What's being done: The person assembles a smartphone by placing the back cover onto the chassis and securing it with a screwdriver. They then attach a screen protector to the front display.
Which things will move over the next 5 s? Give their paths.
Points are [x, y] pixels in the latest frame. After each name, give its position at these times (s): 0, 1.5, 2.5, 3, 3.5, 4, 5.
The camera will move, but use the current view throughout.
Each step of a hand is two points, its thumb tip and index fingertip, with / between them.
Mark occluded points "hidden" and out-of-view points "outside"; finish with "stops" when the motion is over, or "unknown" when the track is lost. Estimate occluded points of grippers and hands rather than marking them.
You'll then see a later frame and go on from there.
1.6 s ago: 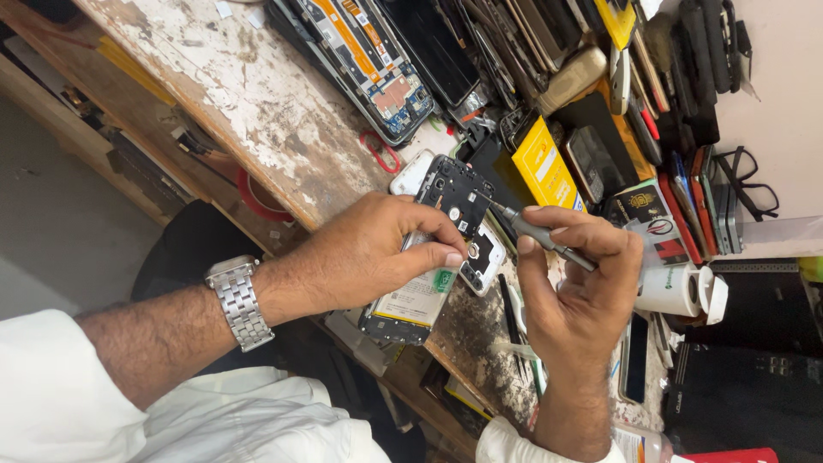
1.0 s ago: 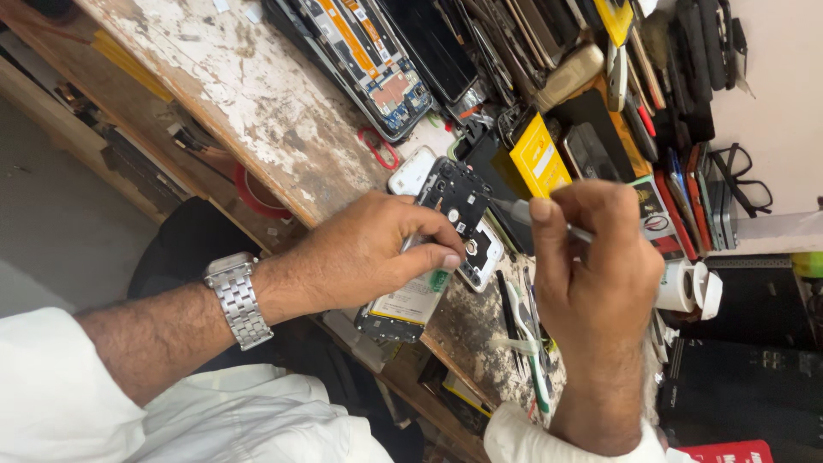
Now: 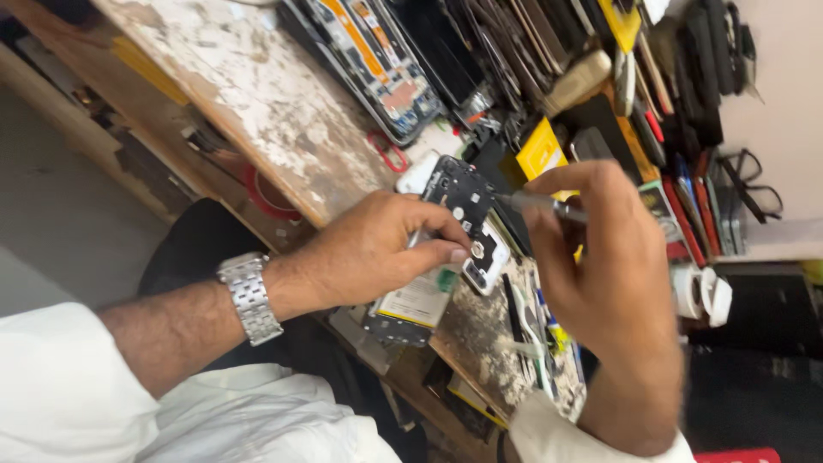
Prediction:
silver precision screwdriver: [540, 206] [516, 267] [513, 266] [556, 231] [539, 216] [536, 196] [530, 187]
left hand: [457, 257]/[459, 254] [456, 202]/[468, 216] [455, 201]/[471, 215] [447, 265]/[460, 264] [445, 267]/[454, 267] stops
right hand: [538, 201]/[551, 179] [499, 274]/[549, 276] [495, 273]/[538, 283] [545, 233]/[598, 238] [521, 212]/[558, 204] [519, 175]/[549, 132] [503, 178]/[526, 151]

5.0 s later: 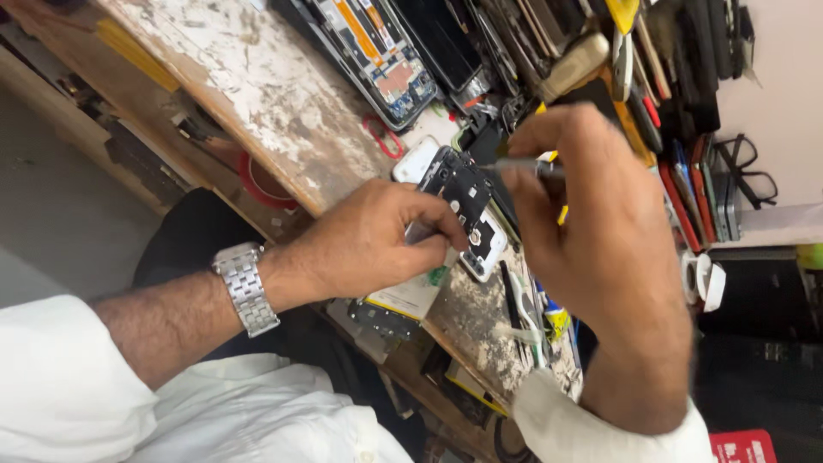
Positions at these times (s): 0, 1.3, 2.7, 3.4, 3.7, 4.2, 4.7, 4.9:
dark smartphone chassis with battery and display: [422, 242] [427, 233] hidden [396, 260] [423, 229] [432, 220] [420, 203] [418, 205]
silver precision screwdriver: [530, 168] [518, 315] stops
smartphone with green line on lit screen: [0, 0] hidden outside outside outside outside outside outside
left hand: [439, 250]/[453, 249] [437, 223]/[450, 217] unknown
right hand: [504, 157]/[528, 128] outside outside [667, 448]/outside [653, 447]/outside [628, 442]/[646, 458] outside/[690, 462] outside

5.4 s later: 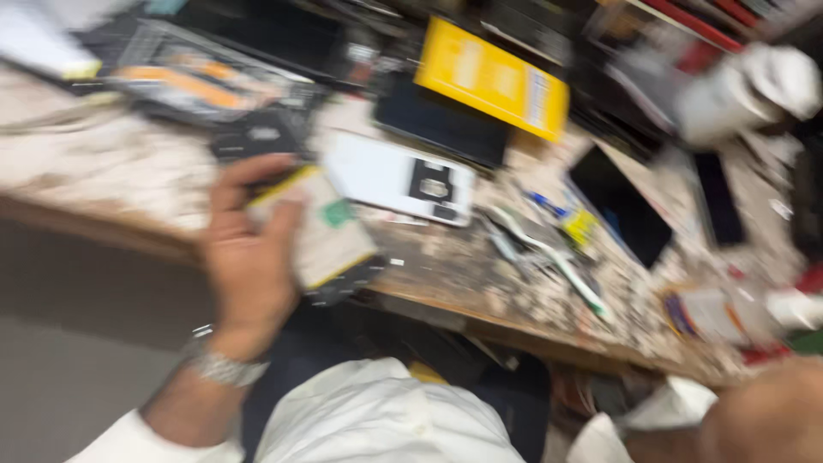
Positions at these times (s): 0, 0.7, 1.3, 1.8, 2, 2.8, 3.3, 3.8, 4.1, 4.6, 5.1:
dark smartphone chassis with battery and display: [306, 212] [275, 225] [309, 249] [370, 264] [387, 279] [394, 266] [304, 202] [351, 203] [382, 204] [369, 214] [378, 203]
white phone back cover: [399, 179] [399, 179] [443, 201] [490, 213] [508, 227] [653, 187] [592, 184] [543, 176] [450, 176] [426, 184] [414, 181]
left hand: [298, 194]/[276, 160] [268, 209]/[257, 182] [291, 211]/[332, 232] [369, 227]/[381, 244] [386, 237]/[397, 253] [391, 257]/[356, 163] [274, 182]/[329, 150] [253, 163]/[359, 136] [324, 169]/[393, 147] [335, 173]/[383, 136] [312, 173]/[384, 138]
right hand: [655, 384]/[689, 354] [450, 228]/[454, 218] [519, 242]/[527, 244] [560, 268]/[617, 220] [502, 303]/[538, 208] [664, 256]/[647, 143] [650, 222]/[590, 143] [577, 211]/[529, 149] [414, 246]/[437, 172] [383, 252]/[391, 179] [371, 258]/[383, 182]

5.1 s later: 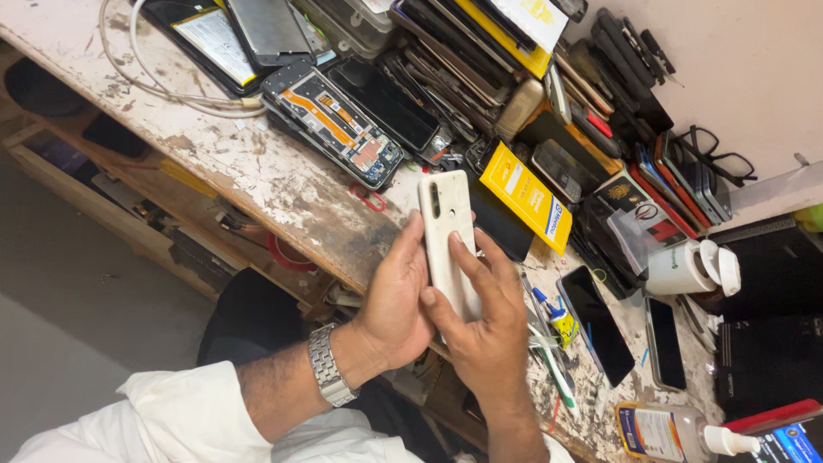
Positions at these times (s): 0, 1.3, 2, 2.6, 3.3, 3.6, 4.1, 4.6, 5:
dark smartphone chassis with battery and display: [447, 255] [409, 221] [401, 225] [396, 228] [419, 276] [440, 304] [457, 305] [455, 307] [472, 309]
white phone back cover: [451, 251] [409, 221] [400, 224] [395, 227] [418, 275] [440, 304] [457, 305] [455, 307] [472, 309]
left hand: [411, 217]/[464, 211] [413, 220]/[424, 165] [401, 222]/[423, 198] [384, 220]/[407, 197] [411, 263]/[423, 234] [442, 309]/[451, 282] [462, 300]/[464, 277] [438, 252]/[471, 272] [446, 275]/[464, 298]
right hand: [427, 295]/[457, 241] [430, 302]/[410, 314] [472, 305]/[461, 300] [453, 321]/[461, 308] [466, 283]/[473, 260] [501, 284]/[488, 273] [518, 286]/[508, 278] [511, 296]/[502, 290] [549, 292]/[531, 287]

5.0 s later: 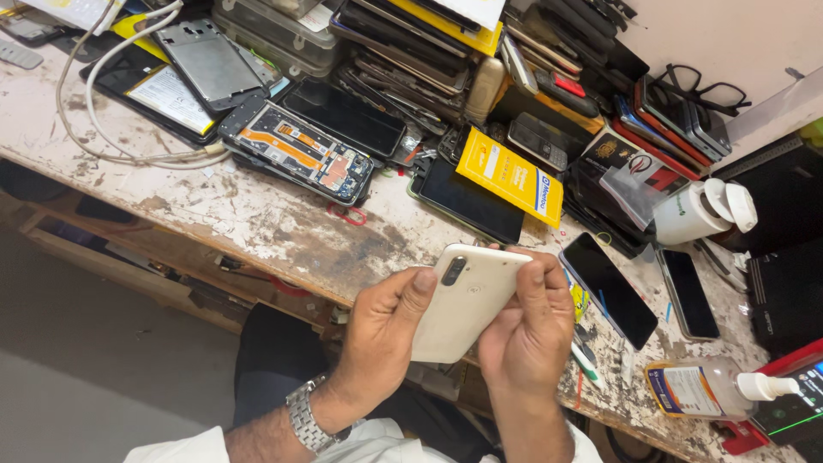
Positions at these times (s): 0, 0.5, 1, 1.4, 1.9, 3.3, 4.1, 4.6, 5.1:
dark smartphone chassis with battery and display: [463, 302] [479, 300] [498, 309] [463, 308] [428, 266] [408, 256] [414, 259] stops
white phone back cover: [463, 302] [479, 300] [503, 309] [498, 308] [450, 255] [431, 244] hidden hidden hidden
left hand: [427, 275]/[454, 292] [437, 300]/[461, 307] [453, 312]/[485, 309] [471, 320]/[474, 279] [448, 284]/[435, 245] [417, 264]/[405, 229] [359, 230]/[415, 216] [363, 234]/[427, 221] [362, 232]/[428, 219]
right hand: [538, 269]/[520, 267] [562, 269]/[538, 262] [589, 255]/[553, 246] [538, 270]/[501, 244] [486, 309]/[495, 291] [481, 311]/[493, 291] [420, 339]/[430, 297] [408, 334]/[427, 284] [432, 333]/[456, 285]

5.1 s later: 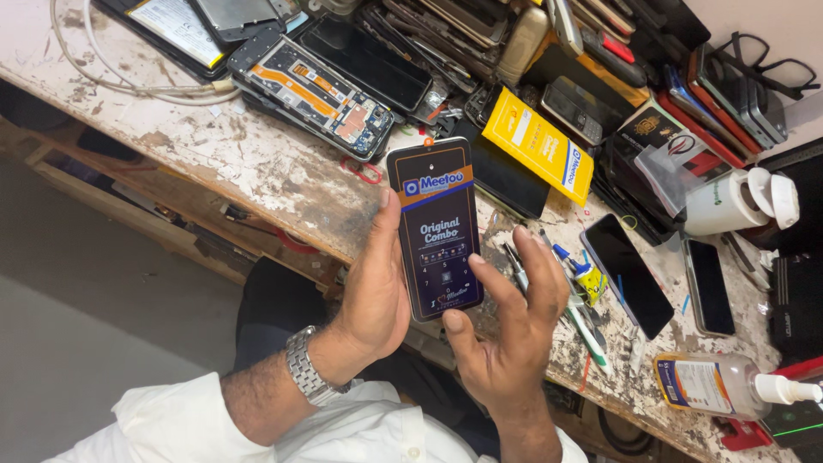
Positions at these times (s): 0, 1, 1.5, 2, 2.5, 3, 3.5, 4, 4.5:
dark smartphone chassis with battery and display: [436, 229] [435, 225] [445, 227] [447, 233] [441, 235] [442, 244] [344, 223] [355, 246] [369, 255]
left hand: [377, 191]/[449, 185] [377, 186]/[448, 181] [390, 192]/[468, 198] [395, 196]/[469, 200] [463, 236]/[464, 209] [456, 248]/[454, 217] [346, 231]/[341, 179] [360, 254]/[309, 158] [382, 264]/[389, 225]
right hand: [443, 306]/[473, 259] [502, 292]/[515, 256] [474, 320]/[476, 275] [490, 299]/[470, 285] [485, 300]/[497, 278] [480, 283]/[494, 271] [498, 246]/[499, 232] [445, 244]/[449, 231] [457, 244]/[459, 239]

